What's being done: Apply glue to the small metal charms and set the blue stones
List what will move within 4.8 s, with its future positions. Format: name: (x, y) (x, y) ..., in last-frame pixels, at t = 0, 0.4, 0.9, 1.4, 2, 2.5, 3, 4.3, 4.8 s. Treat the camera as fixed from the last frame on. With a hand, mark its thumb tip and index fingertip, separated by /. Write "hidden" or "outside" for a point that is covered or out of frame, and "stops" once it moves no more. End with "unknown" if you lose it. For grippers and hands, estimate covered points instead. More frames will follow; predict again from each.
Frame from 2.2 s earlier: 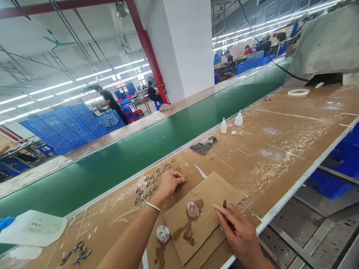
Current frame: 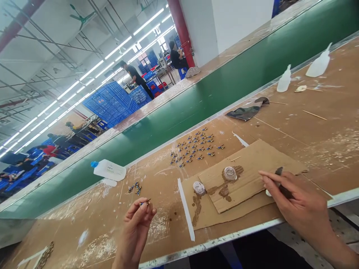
small dark-bladed tool with white handle: (277, 183) (281, 181) (289, 178) (290, 177) (290, 171) (291, 169) (295, 169) (279, 179) (279, 178)
small metal charm with blue stone: (148, 203) (164, 193) (188, 181) (196, 177) (227, 167) (241, 164) (238, 165) (172, 218) (171, 219)
left hand: (146, 205)/(146, 201) (164, 199)/(160, 194) (190, 185)/(183, 180) (201, 181)/(191, 177) (233, 168)/(221, 168) (242, 166)/(238, 168) (240, 166)/(232, 168) (173, 219)/(168, 222) (171, 220)/(166, 223)
right hand: (266, 180)/(261, 172) (272, 179)/(266, 172) (279, 176)/(272, 167) (279, 176)/(273, 166) (283, 173)/(274, 167) (288, 173)/(275, 167) (292, 172)/(278, 166) (268, 178)/(264, 172) (268, 178)/(265, 171)

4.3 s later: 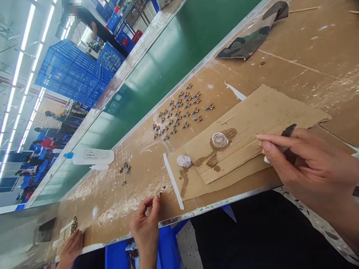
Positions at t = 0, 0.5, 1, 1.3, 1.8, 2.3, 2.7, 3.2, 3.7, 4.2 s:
small dark-bladed tool with white handle: (282, 142) (281, 140) (282, 140) (282, 140) (283, 140) (284, 140) (285, 142) (235, 218) (206, 227) (207, 229)
small metal charm with blue stone: (159, 195) (159, 195) (160, 195) (160, 194) (160, 194) (160, 193) (161, 193) (172, 217) (192, 244) (194, 245)
left hand: (158, 198)/(155, 199) (157, 198)/(155, 199) (159, 197)/(156, 198) (159, 196)/(156, 197) (160, 193)/(157, 197) (160, 194)/(159, 197) (161, 193)/(162, 197) (167, 230)/(168, 221) (185, 258)/(189, 257) (187, 255)/(193, 262)
right hand: (265, 143)/(260, 135) (265, 142)/(261, 135) (263, 143)/(259, 135) (263, 143)/(261, 135) (265, 143)/(260, 136) (265, 142)/(261, 135) (266, 143)/(261, 135) (235, 219)/(220, 218) (202, 249)/(196, 242) (203, 248)/(196, 245)

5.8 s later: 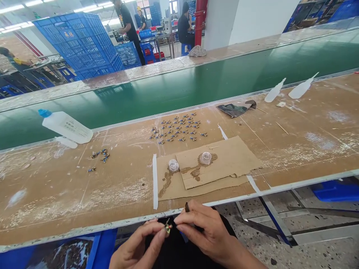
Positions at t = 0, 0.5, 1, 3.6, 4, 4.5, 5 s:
small dark-bladed tool with white handle: (187, 214) (187, 216) (218, 202) hidden (254, 169) (258, 166) (258, 165)
small metal charm with blue stone: hidden hidden (156, 200) (204, 127) stops
small metal charm with blue stone: hidden hidden hidden (116, 163) (169, 152) (214, 149) (218, 151)
right hand: (181, 229)/(176, 225) (180, 230)/(176, 227) (212, 206)/(204, 197) unknown

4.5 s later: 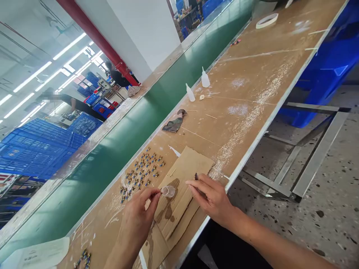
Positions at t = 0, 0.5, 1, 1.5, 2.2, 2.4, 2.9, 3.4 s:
small dark-bladed tool with white handle: (198, 184) (199, 181) (200, 181) (199, 186) (194, 190) stops
small metal charm with blue stone: (163, 191) (167, 190) (167, 189) outside outside outside stops
left hand: (159, 194)/(160, 194) (165, 191)/(166, 195) (165, 191)/(166, 195) outside outside outside outside outside

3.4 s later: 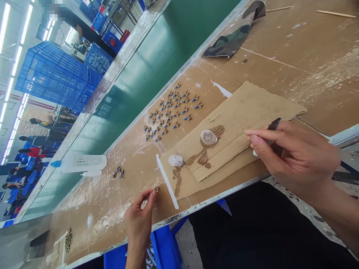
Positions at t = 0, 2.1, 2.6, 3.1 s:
small dark-bladed tool with white handle: (269, 134) (209, 224) (203, 231) (202, 229)
small metal charm with blue stone: (157, 190) (185, 234) hidden hidden
left hand: (156, 192)/(154, 192) (182, 248)/(184, 242) unknown
right hand: (252, 137)/(247, 131) (199, 230)/(194, 231) (190, 237)/(190, 237) (197, 248)/(193, 244)

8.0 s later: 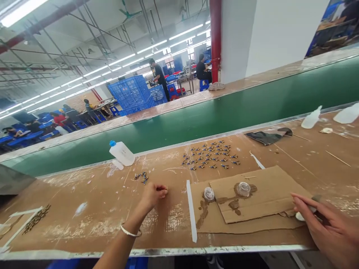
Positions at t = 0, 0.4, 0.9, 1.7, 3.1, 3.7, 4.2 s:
left hand: (170, 190)/(167, 194) (162, 192)/(167, 189) (161, 190)/(162, 191) (163, 189)/(163, 190) (171, 223)/(182, 216) stops

